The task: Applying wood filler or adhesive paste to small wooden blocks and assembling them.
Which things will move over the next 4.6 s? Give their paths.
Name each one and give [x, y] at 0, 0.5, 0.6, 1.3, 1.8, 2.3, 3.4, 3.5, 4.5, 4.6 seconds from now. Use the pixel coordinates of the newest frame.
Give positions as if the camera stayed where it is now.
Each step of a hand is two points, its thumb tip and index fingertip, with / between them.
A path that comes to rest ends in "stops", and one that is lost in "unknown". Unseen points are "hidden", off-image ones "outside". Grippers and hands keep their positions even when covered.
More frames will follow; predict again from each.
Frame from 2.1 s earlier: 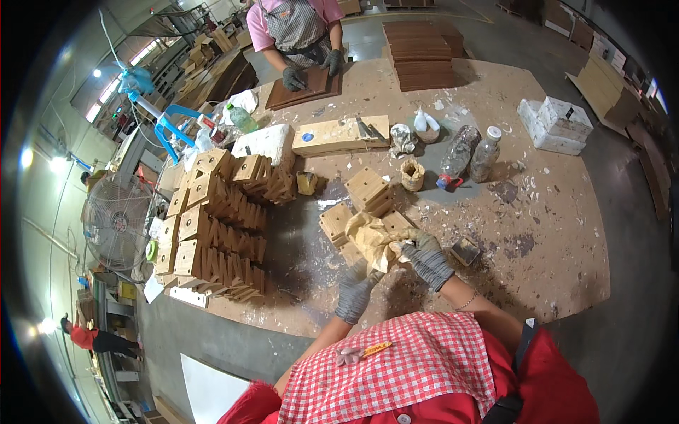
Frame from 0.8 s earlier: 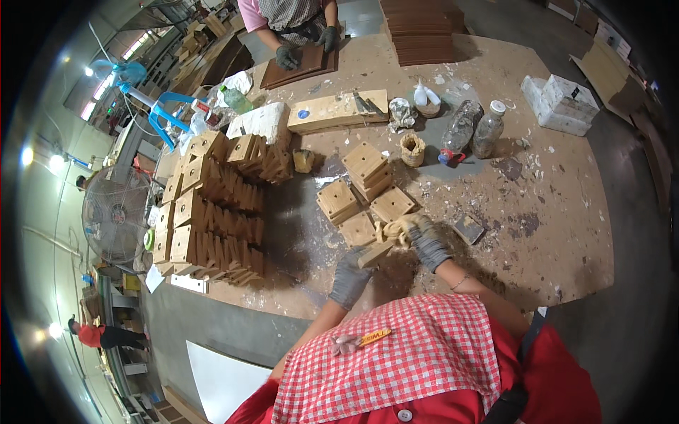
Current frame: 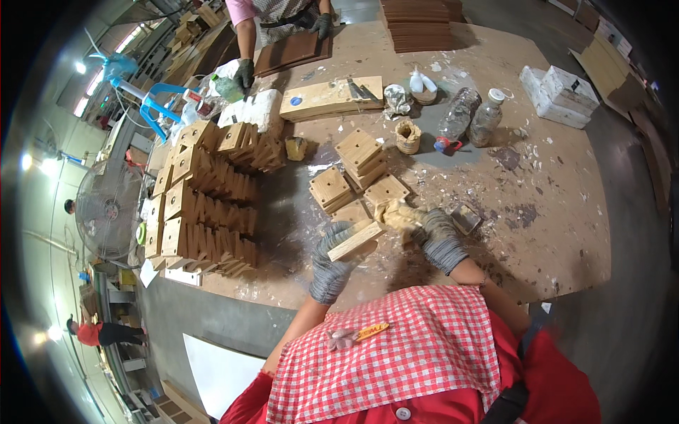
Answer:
square wooden block with holes: [355, 242] [376, 238] [379, 242] [384, 247] [372, 245] [354, 224] [357, 240] [355, 240] [319, 233] [317, 235]
stained yellowish rag: [399, 217] [415, 243] [415, 243] [415, 243] [415, 243] [415, 243] [392, 197] [386, 211] [398, 252] [385, 249]
dark gray sanding block: [466, 218] [470, 209] [454, 197] [423, 206] [415, 206] [446, 205] [462, 222] stops
left hand: [368, 253]/[357, 228] [369, 248]/[362, 221] [371, 247]/[366, 222] [387, 255]/[385, 228] [375, 259]/[371, 227] [380, 241]/[369, 214] [356, 245]/[358, 230] [354, 230]/[360, 226] [301, 217]/[344, 206] [296, 220]/[338, 208]
right hand: [406, 231]/[408, 212] [460, 223]/[462, 212] [453, 213]/[454, 190] [425, 232]/[430, 202] [419, 239]/[424, 203] [443, 213]/[448, 196] [395, 209]/[400, 200] [399, 230]/[402, 222] [400, 259]/[404, 245] [392, 263]/[396, 245]

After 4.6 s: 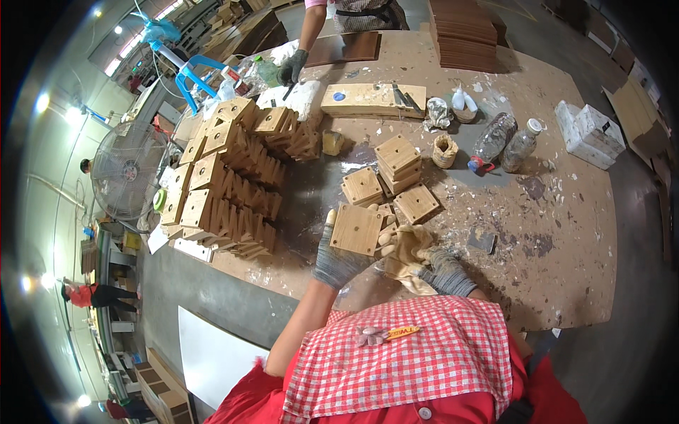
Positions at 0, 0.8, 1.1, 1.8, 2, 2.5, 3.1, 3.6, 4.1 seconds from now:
square wooden block with holes: [356, 229] [313, 178] [284, 118] [267, 119] [277, 112] stops
left hand: [329, 211]/[373, 207] [303, 184]/[308, 181] [274, 123]/[279, 121] [256, 127]/[264, 124] [293, 133]/[314, 131] [340, 171]/[375, 160] [388, 219]/[417, 221] [423, 240]/[424, 241] [377, 246]/[370, 239]
right hand: [413, 271]/[418, 253] [409, 276]/[408, 260] [417, 272]/[415, 258] [411, 277]/[409, 266] [438, 281]/[432, 267] [615, 312]/[648, 257] [384, 254]/[391, 228] [382, 287]/[384, 273] [350, 271]/[349, 261]

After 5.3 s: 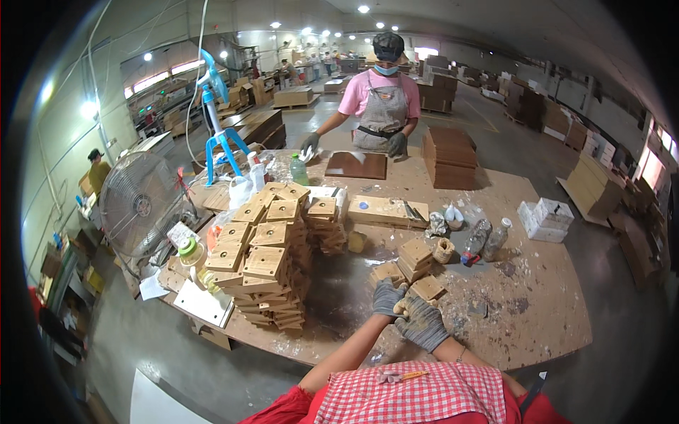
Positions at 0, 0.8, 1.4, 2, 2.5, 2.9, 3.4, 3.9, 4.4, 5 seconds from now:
square wooden block with holes: [402, 300] [402, 300] [402, 300] [402, 300] [402, 300] [402, 300] [402, 300] [401, 301] [425, 284] [422, 273]
stained yellowish rag: [429, 322] [429, 322] [429, 322] [429, 322] [429, 322] [429, 322] [429, 322] [450, 320] [472, 305] [472, 305]
dark gray sanding block: [480, 308] [480, 308] [480, 308] [480, 308] [480, 308] [480, 308] [480, 308] [480, 308] [489, 291] [429, 276]
left hand: [406, 286]/[397, 279] [394, 277]/[425, 275] [387, 298]/[410, 302] [365, 318]/[385, 325] [401, 284]/[428, 285] [397, 265]/[427, 283] [395, 322]/[392, 299] [398, 321]/[385, 287] [419, 285]/[420, 288] [429, 293]/[425, 280]
right hand: [398, 319]/[400, 311] [438, 278]/[446, 252] [390, 336]/[395, 304] [402, 304]/[409, 276] [401, 309]/[407, 284] [398, 321]/[399, 300] [405, 330]/[405, 320] [446, 309]/[454, 294] [489, 292]/[487, 288] [425, 289]/[432, 271]

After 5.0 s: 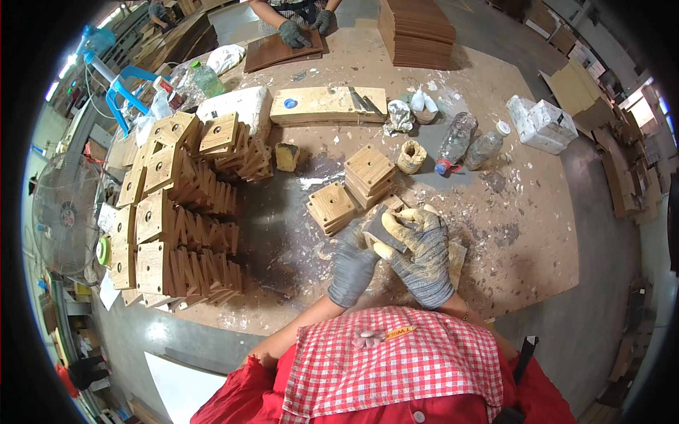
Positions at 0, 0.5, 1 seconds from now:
square wooden block with holes: [373, 225] [385, 229] [363, 211]
dark gray sanding block: [385, 230] [417, 199] [406, 223]
left hand: [389, 245]/[382, 222] [382, 246]/[379, 222] [361, 221]/[358, 201]
right hand: [381, 247]/[390, 217] [420, 215]/[435, 191] [396, 245]/[408, 216]

